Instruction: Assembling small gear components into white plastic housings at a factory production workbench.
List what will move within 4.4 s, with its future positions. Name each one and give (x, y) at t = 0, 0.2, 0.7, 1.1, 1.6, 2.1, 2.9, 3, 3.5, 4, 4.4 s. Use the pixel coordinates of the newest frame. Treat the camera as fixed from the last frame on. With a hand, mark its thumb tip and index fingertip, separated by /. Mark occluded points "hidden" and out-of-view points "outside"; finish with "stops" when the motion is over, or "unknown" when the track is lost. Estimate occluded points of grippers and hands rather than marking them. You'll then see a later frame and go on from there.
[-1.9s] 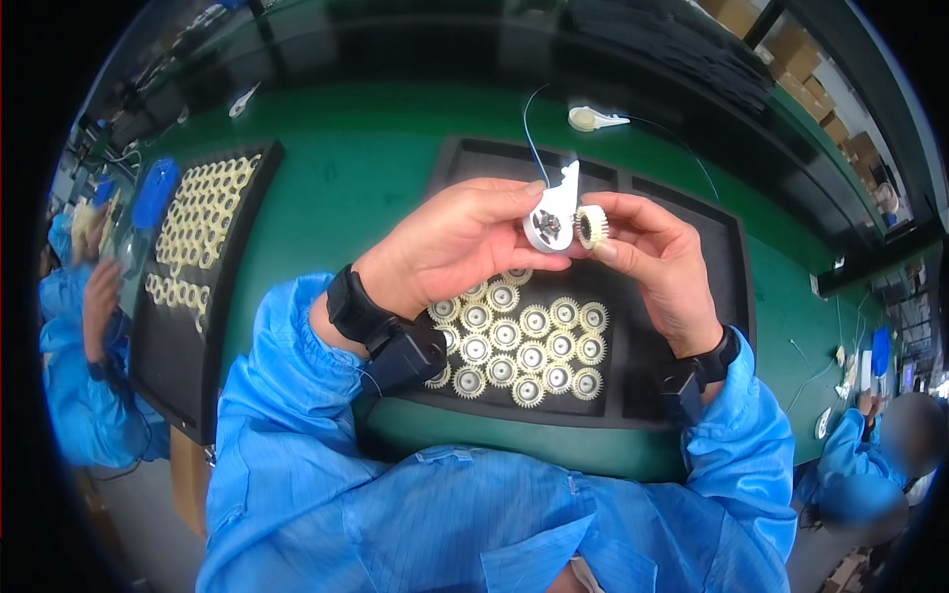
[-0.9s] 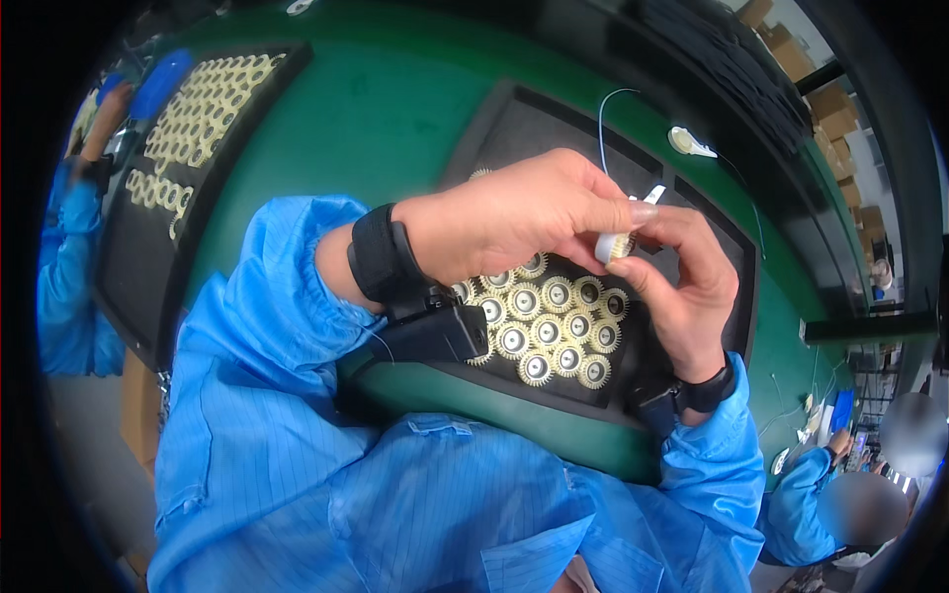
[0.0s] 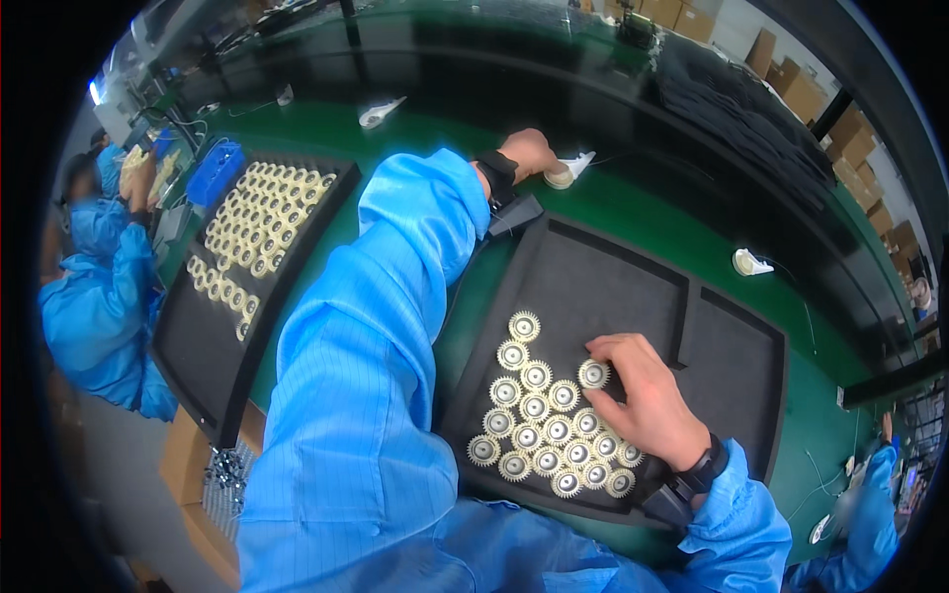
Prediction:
white plastic housing with wire: (568, 170) (814, 343) stops
white plastic housing with wire: (378, 113) (378, 113) (415, 113) (463, 132) (625, 348) (617, 358) (614, 257) (596, 170) (574, 175) (662, 214) (662, 214)
cream plastic gear: (559, 176) (654, 238) stops
cream plastic gear: (593, 374) (613, 364) (621, 364) (645, 340) (648, 349) (639, 349) (604, 263) (583, 178) (563, 178) (654, 216) (654, 216)
cream plastic gear: (564, 396) (564, 396) (564, 396) (564, 396) (564, 396) (564, 396) (564, 396) (564, 396) (566, 402) (583, 384) (599, 390)
left hand: (560, 171)/(543, 164) (532, 145)/(507, 129) (409, 116)/(402, 114) (469, 115)/(471, 123) (609, 291)/(636, 318) (626, 320)/(644, 342) (612, 249)/(622, 252) (591, 175)/(598, 177) (563, 169)/(551, 168) (568, 277)/(579, 244) (588, 418)/(605, 377)
right hand: (595, 393)/(594, 360) (611, 381)/(618, 349) (613, 385)/(616, 341) (644, 347)/(643, 327) (648, 367)/(652, 319) (641, 368)/(641, 326) (628, 366)/(633, 327) (598, 388)/(592, 356) (574, 421)/(566, 389) (584, 390)/(590, 371) (611, 380)/(600, 365)

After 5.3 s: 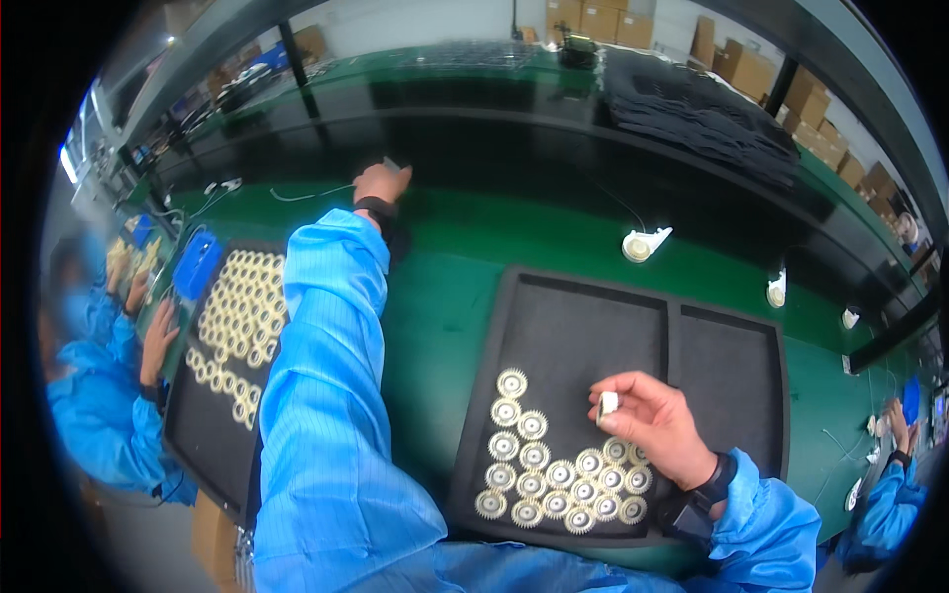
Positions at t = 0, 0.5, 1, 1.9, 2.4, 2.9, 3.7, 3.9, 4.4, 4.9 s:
white plastic housing with wire: (390, 166) (470, 173) (619, 436) (580, 431) (523, 279) (513, 200) (578, 284) stops
cream plastic gear: (608, 405) (602, 406) (636, 396) (602, 418) (506, 273) (501, 201) (568, 288) stops
black foam tray: (623, 403) (623, 403) (623, 403) (623, 403) (623, 403) (623, 403) (623, 403) (623, 403) (617, 405) (588, 290)
batch of cream gears: (556, 471) (556, 471) (556, 471) (556, 471) (556, 471) (556, 471) (556, 471) (556, 471) (556, 471) (479, 373)
left hand: (413, 168)/(391, 175) (463, 190)/(458, 180) (581, 354)/(615, 364) (607, 392)/(625, 397) (518, 247)/(524, 237) (503, 193)/(481, 192) (468, 438)/(462, 391) (468, 498)/(458, 446) (455, 465)/(434, 418) (406, 345)/(396, 308)
right hand: (605, 421)/(598, 391) (600, 421)/(589, 390) (633, 408)/(631, 361) (612, 423)/(614, 385) (612, 413)/(610, 384) (570, 439)/(524, 419) (584, 424)/(565, 397) (624, 479)/(610, 442) (762, 410)/(782, 383) (748, 337)/(762, 318)

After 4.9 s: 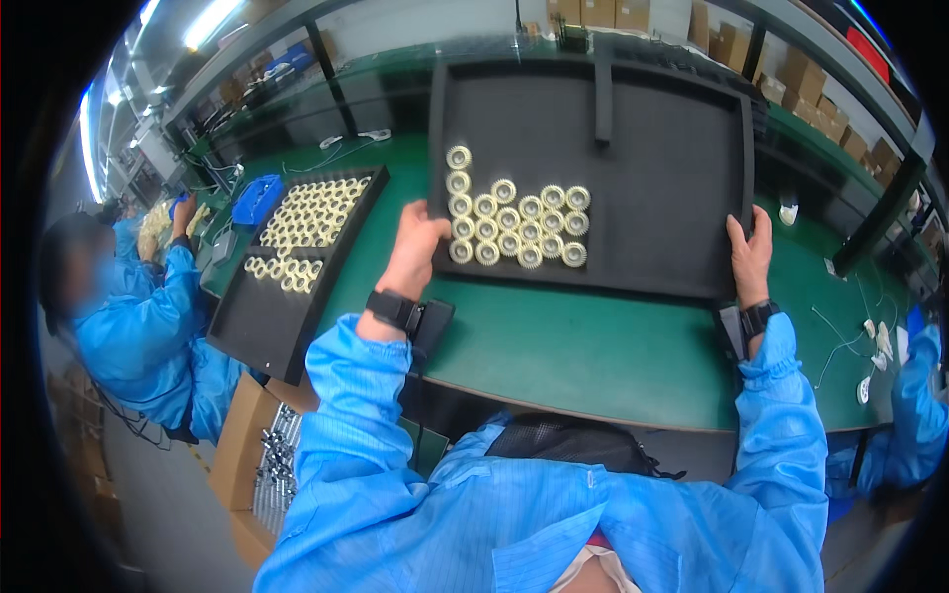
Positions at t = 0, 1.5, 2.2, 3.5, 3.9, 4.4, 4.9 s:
white plastic housing with wire: (377, 135) (377, 135) (377, 135) (377, 135) (377, 135) (377, 135) (564, 137)
black foam tray: (590, 178) (578, 101) (800, 227) hidden hidden hidden hidden
batch of cream gears: (509, 219) (499, 229) (499, 229) (514, 240) (544, 248) (560, 237) (560, 237)
left hand: (451, 226)/(443, 205) (450, 221)/(459, 192) (494, 211)/(480, 155) (472, 213)/(453, 177) (557, 229)/(561, 195) (547, 125)/(540, 105) (560, 151)/(559, 135)
right hand: (731, 220)/(743, 208) (755, 168)/(759, 154) (877, 373)/(881, 356) (723, 511)/(716, 491) (633, 236)/(616, 200) (624, 221)/(606, 199) (601, 236)/(586, 213)

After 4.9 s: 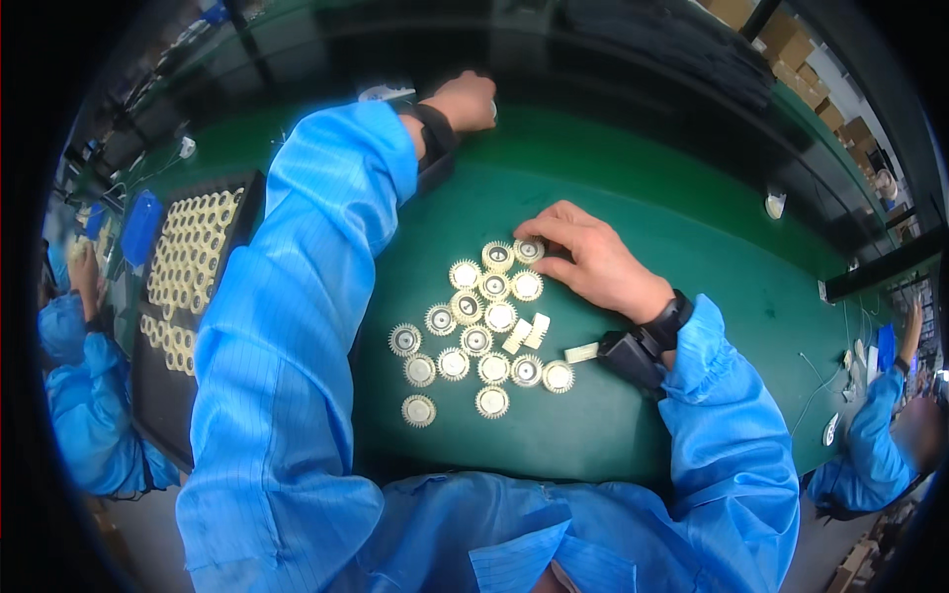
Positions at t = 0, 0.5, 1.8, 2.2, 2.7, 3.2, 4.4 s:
white plastic housing with wire: (492, 110) (459, 435) (551, 335) (538, 346) (544, 346) (560, 257) (767, 214)
white plastic housing with wire: (385, 93) (385, 93) (385, 93) (385, 93) (385, 93) (385, 93) (482, 180)
cream plastic gear: (529, 248) (607, 221) (590, 256) (590, 283) (586, 282) (588, 267) (760, 210)
left hand: (487, 119)/(486, 96) (472, 121)/(482, 136) (564, 225)/(598, 245) (566, 227)/(607, 265) (574, 242)/(600, 258) (582, 228)/(598, 216) (462, 140)/(463, 126)
right hand: (543, 265)/(523, 234) (607, 241)/(587, 172) (596, 277)/(597, 223) (598, 313)/(605, 254) (597, 300)/(603, 244) (577, 279)/(588, 187) (523, 184)/(523, 174)

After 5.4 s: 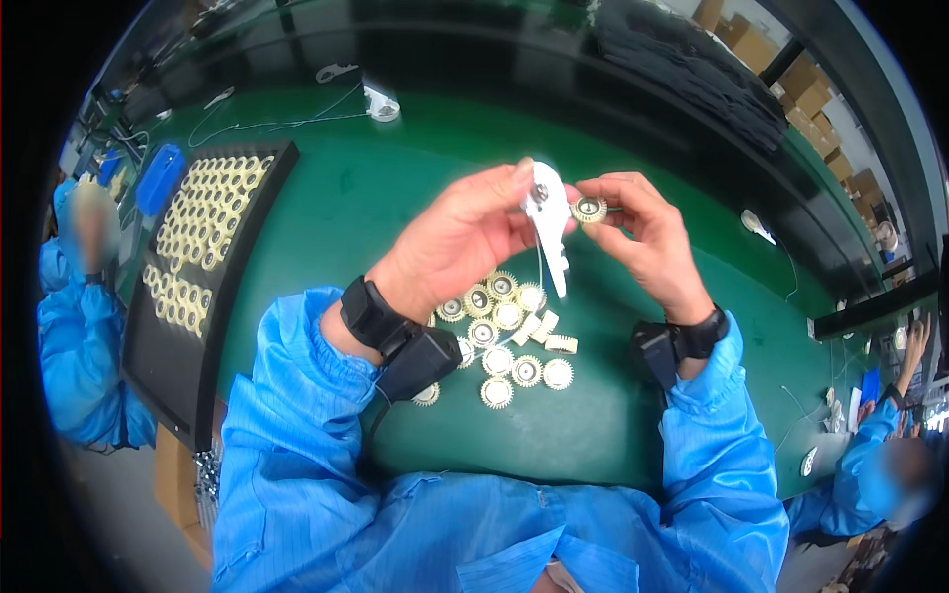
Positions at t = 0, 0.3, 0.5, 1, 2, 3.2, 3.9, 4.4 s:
white plastic housing with wire: (547, 215) (569, 227) (572, 240) (580, 264) hidden (800, 263) stops
white plastic housing with wire: (381, 104) (381, 104) (381, 104) (381, 104) (381, 104) (478, 197) (489, 199) (541, 242)
cream plastic gear: (589, 209) (619, 204) (612, 212) (599, 232) hidden (731, 209) stops
cream plastic gear: (480, 264) (480, 264) (480, 264) (480, 264) (480, 264) (480, 264) (551, 192) (560, 211)
left hand: (518, 161)/(560, 170) (530, 166)/(586, 172) (541, 180)/(579, 187) (566, 203)/(586, 220) (450, 107)/(457, 108) (482, 144)/(519, 151) (491, 153)/(522, 160) (536, 188)/(563, 196)
right hand: (588, 226)/(586, 181) (611, 223)/(611, 173) (611, 233)/(614, 179) (592, 257)/(598, 210) (723, 107)/(719, 67) (544, 193)/(520, 135) (556, 216)/(547, 169) (572, 230)/(563, 187)

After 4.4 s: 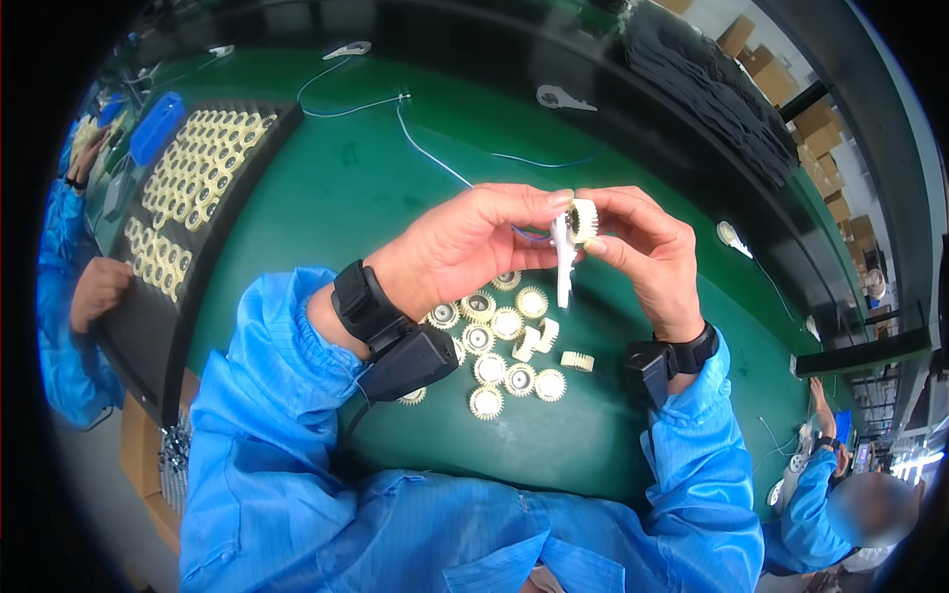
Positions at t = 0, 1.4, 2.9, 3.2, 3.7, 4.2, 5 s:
white plastic housing with wire: (564, 252) (786, 388) (781, 408) stops
white plastic housing with wire: (564, 99) (564, 99) (512, 109) (307, 10) (565, 241) (565, 262) (574, 298)
cream plastic gear: (506, 277) (506, 277) (506, 277) (503, 275) (560, 262) (625, 249) (592, 281)
left hand: (561, 193)/(585, 205) (543, 199)/(561, 195) (496, 90)/(505, 63) outside (565, 179)/(617, 211) (574, 224)/(609, 222) (589, 275)/(603, 268)
right hand: (588, 241)/(585, 195) (773, 390)/(792, 383) (508, 179)/(517, 150) (524, 290)/(505, 254) (597, 258)/(601, 211) (626, 269)/(635, 218) (586, 308)/(609, 260)

